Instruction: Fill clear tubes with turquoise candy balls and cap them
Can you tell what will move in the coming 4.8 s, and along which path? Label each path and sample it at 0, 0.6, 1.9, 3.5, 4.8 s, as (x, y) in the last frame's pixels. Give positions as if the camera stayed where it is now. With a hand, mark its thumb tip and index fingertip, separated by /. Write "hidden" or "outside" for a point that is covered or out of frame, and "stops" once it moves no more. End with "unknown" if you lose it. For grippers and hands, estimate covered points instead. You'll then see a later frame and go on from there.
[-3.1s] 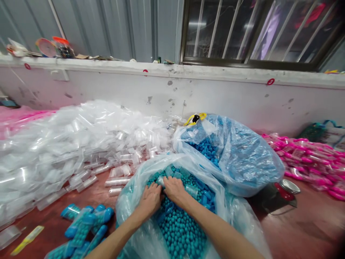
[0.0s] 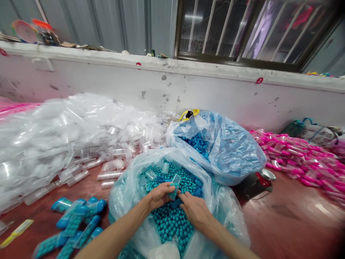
clear plastic tube: (175, 185) (162, 205) (166, 205) (167, 204) (81, 223)
blue tube cap: hidden (161, 184) (169, 195) (167, 196) (82, 212)
left hand: (177, 188)/(177, 189) (169, 197)/(166, 200) (172, 202)/(170, 189) unknown
right hand: (183, 205)/(179, 202) (166, 185)/(165, 185) (174, 198)/(169, 204) (163, 230)/(167, 190) (155, 192)/(152, 194)

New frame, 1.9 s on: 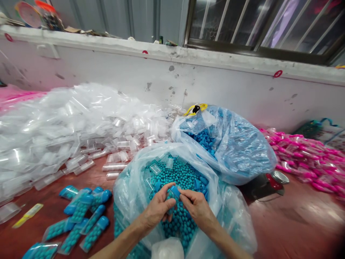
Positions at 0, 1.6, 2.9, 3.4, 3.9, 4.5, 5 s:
clear plastic tube: (171, 201) (171, 200) (87, 211) stops
blue tube cap: (174, 191) (172, 192) (88, 201) stops
clear plastic tube: hidden hidden (151, 184) (163, 186) (175, 188) (170, 184) (170, 192)
right hand: (179, 195)/(174, 200) (167, 226)/(172, 186) (159, 186)/(156, 188) (194, 182)/(195, 182) (197, 189)/(196, 189) (191, 183)/(188, 183) (187, 187)/(184, 189)

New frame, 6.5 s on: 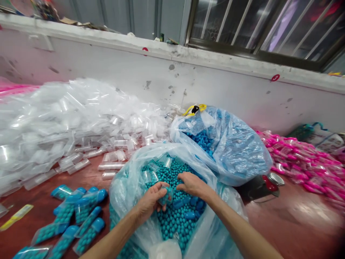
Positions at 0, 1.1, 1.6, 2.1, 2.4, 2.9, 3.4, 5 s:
clear plastic tube: (167, 195) (160, 196) (164, 195) (166, 198) (166, 199) (167, 198) (169, 199) (101, 195)
blue tube cap: hidden (173, 188) (170, 186) (171, 188) (169, 189) (170, 188) (170, 190) (110, 189)
left hand: (168, 188)/(169, 188) (163, 190)/(163, 188) (170, 193)/(169, 191) (172, 194)/(172, 190) (171, 194)/(171, 187) (173, 192)/(171, 182) (174, 190)/(171, 186) (111, 189)/(114, 182)
right hand: (179, 187)/(178, 183) (178, 189)/(177, 189) (172, 188)/(166, 186) (177, 190)/(171, 191) (177, 191)/(171, 191) (176, 191)/(170, 193) (178, 194)/(173, 200) (172, 197)/(170, 187)

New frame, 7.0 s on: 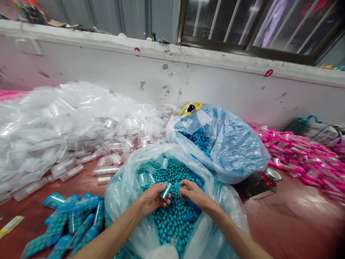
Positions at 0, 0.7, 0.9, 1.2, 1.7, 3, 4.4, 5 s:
clear plastic tube: (165, 191) (170, 202) (170, 202) (169, 202) (168, 203) (113, 201) (97, 215) (97, 215)
blue tube cap: (178, 186) (174, 192) (174, 193) (171, 194) (171, 195) (122, 194) (97, 202) (97, 202)
left hand: (170, 183)/(169, 188) (175, 194)/(176, 190) (176, 195)/(175, 188) (175, 194)/(174, 190) (174, 196)/(173, 190) (124, 195)/(126, 185) (180, 200)/(176, 196) (178, 190)/(175, 190)
right hand: (181, 191)/(180, 190) (179, 194)/(171, 194) (180, 194)/(174, 197) (178, 198)/(173, 204) (177, 195)/(172, 181) (175, 209)/(171, 194) (193, 190)/(188, 188) (194, 205)/(192, 207)

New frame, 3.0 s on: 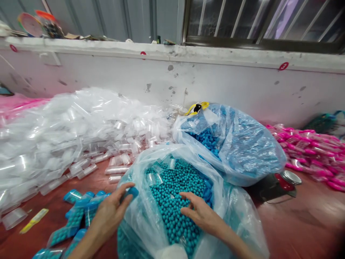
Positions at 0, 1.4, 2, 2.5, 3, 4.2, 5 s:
clear plastic tube: (124, 198) (110, 210) stops
blue tube cap: (132, 192) (110, 199) stops
clear plastic tube: hidden hidden (181, 195) (180, 197) (177, 198) (180, 201) (181, 202)
blue tube cap: hidden hidden hidden (191, 204) (186, 196) (183, 190) (185, 192)
left hand: (134, 193)/(135, 183) (189, 200)/(184, 197) (186, 190)/(182, 189) (184, 193)/(181, 191) (181, 191)/(179, 193) (185, 194)/(186, 188) (187, 197)/(184, 185)
right hand: (183, 209)/(179, 194) (201, 191)/(196, 189) (203, 206)/(201, 208) (198, 200)/(192, 204) (189, 197)/(186, 194) (192, 195)/(183, 188) (191, 196)/(183, 192)

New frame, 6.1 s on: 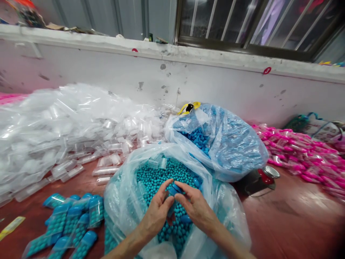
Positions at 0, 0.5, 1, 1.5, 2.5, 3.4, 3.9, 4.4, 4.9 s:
clear plastic tube: (170, 201) (172, 203) (91, 193) (82, 177) stops
blue tube cap: (173, 189) (172, 191) (100, 187) (89, 178) stops
clear plastic tube: (142, 189) (142, 189) (142, 189) (154, 189) (172, 183) (170, 185) (168, 190) (167, 195) (169, 199)
left hand: (175, 194)/(172, 181) (175, 194)/(175, 189) (101, 186)/(100, 176) (149, 193)/(156, 183) (175, 181)/(175, 181) (174, 181)/(172, 182) (172, 188)/(170, 187) (171, 190)/(170, 188) (173, 193)/(173, 185)
right hand: (175, 198)/(171, 184) (162, 216)/(170, 186) (155, 197)/(152, 188) (154, 192)/(152, 190) (187, 208)/(182, 208) (187, 197)/(180, 195) (181, 189)/(176, 185) (186, 190)/(179, 184) (181, 193)/(174, 190)

